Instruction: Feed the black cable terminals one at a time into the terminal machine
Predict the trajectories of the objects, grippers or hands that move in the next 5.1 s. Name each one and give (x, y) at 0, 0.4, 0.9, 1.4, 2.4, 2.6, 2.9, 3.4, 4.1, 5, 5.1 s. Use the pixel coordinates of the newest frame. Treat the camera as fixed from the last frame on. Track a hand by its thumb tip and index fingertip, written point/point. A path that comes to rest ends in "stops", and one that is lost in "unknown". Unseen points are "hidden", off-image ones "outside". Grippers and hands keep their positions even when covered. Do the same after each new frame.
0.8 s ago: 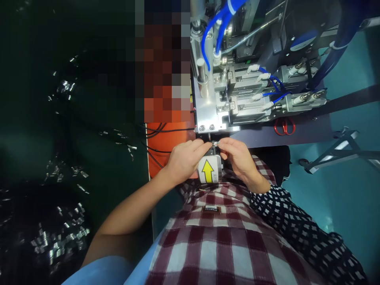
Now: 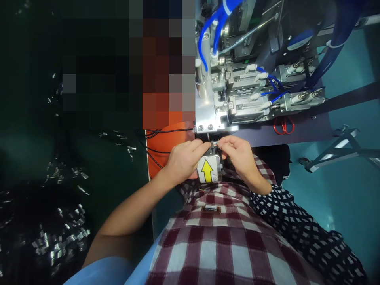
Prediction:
black cable with terminal: (156, 151) (154, 151) (153, 151) (154, 152) (153, 152) (154, 152) (154, 153) (153, 154) (149, 153) (147, 140) (147, 138)
left hand: (203, 150)/(209, 145) (203, 150)/(209, 145) (202, 148)/(207, 147) (202, 148)/(205, 149) (203, 147)/(206, 147) (202, 148)/(206, 148) (202, 147)/(205, 147) (198, 153)/(207, 144) (186, 160)/(192, 146) (177, 134)/(184, 119) (183, 164)/(191, 160)
right hand: (217, 143)/(218, 145) (218, 139)/(218, 142) (219, 138)/(220, 143) (216, 141)/(218, 147) (217, 140)/(218, 145) (217, 140)/(218, 145) (217, 140)/(219, 146) (216, 139)/(218, 145) (217, 139)/(219, 145) (240, 143)/(240, 149) (245, 146)/(245, 151)

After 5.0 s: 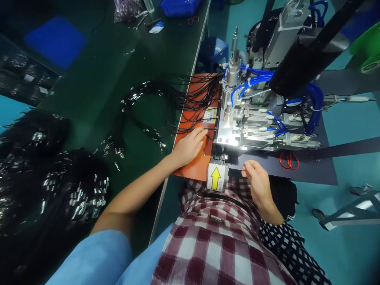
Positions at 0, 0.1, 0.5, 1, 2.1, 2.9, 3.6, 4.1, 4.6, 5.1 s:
left hand: (200, 142)/(207, 133) (199, 165)/(205, 164) (190, 171)/(198, 168) (218, 179)/(220, 179) (228, 171)/(226, 173) (226, 172)/(222, 175) (219, 166)/(221, 168) (219, 164)/(219, 165) (225, 167)/(223, 167) (223, 159)/(218, 164)
right hand: (246, 161)/(245, 167) (250, 164)/(249, 170) (245, 169)/(245, 177) (229, 175)/(229, 176) (241, 165)/(236, 167) (230, 170)/(232, 177) (231, 170)/(227, 171) (226, 179)/(225, 164) (224, 167)/(224, 170) (221, 169)/(221, 172)

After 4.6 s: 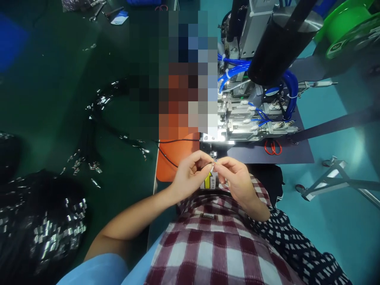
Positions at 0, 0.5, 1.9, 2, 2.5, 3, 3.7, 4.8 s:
left hand: (215, 166)/(213, 165) (212, 158)/(207, 162) (219, 167)/(214, 169) stops
right hand: (214, 165)/(214, 168) (212, 167)/(212, 171) (219, 165)/(221, 169) (221, 164)/(221, 167) (216, 166)/(218, 168) stops

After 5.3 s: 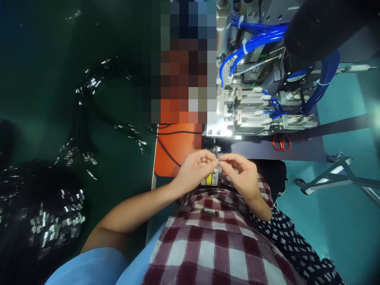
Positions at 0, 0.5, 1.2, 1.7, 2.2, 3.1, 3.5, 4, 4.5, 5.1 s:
black cable with terminal: (165, 150) (165, 150) (167, 141) stops
left hand: (223, 162)/(217, 164) (221, 162)/(217, 165) (207, 151)/(216, 149) (210, 153)/(217, 149) (212, 154)/(217, 148) stops
right hand: (219, 162)/(219, 160) (221, 160)/(222, 166) (220, 147)/(223, 152) (220, 146)/(223, 152) (221, 146)/(222, 151) (220, 146)/(222, 152) (220, 145)/(221, 153) (223, 146)/(223, 152) (221, 149)/(222, 152) (221, 149)/(223, 152)

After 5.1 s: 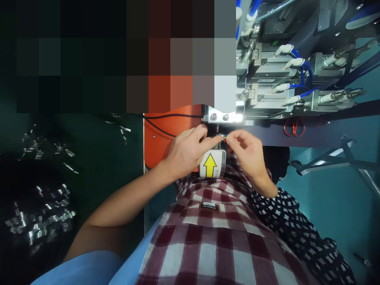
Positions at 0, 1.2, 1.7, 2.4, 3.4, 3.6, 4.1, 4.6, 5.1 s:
left hand: (216, 147)/(221, 136) (215, 143)/(219, 136) (215, 144)/(221, 136) (215, 144)/(219, 136) (214, 144)/(219, 137) (214, 144)/(219, 137) (214, 145)/(219, 137) (213, 144)/(219, 137) (208, 139)/(206, 141)

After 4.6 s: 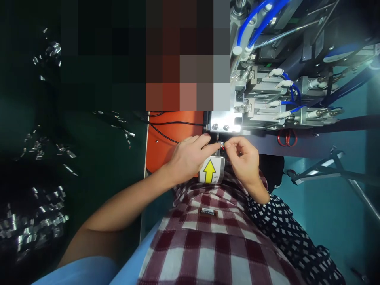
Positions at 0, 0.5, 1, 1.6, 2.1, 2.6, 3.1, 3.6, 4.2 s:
left hand: (213, 151)/(218, 145) (208, 146)/(206, 148) (206, 146)/(207, 149) (205, 145)/(210, 148) (205, 146)/(213, 147) (205, 146)/(212, 146) (206, 146)/(213, 147) (209, 150)/(211, 148) (211, 151)/(218, 145)
right hand: (228, 144)/(226, 147) (226, 144)/(226, 148) (225, 144)/(224, 142) (225, 142)/(224, 147) (222, 151)/(223, 155) (226, 146)/(227, 150) (224, 142)/(225, 148) stops

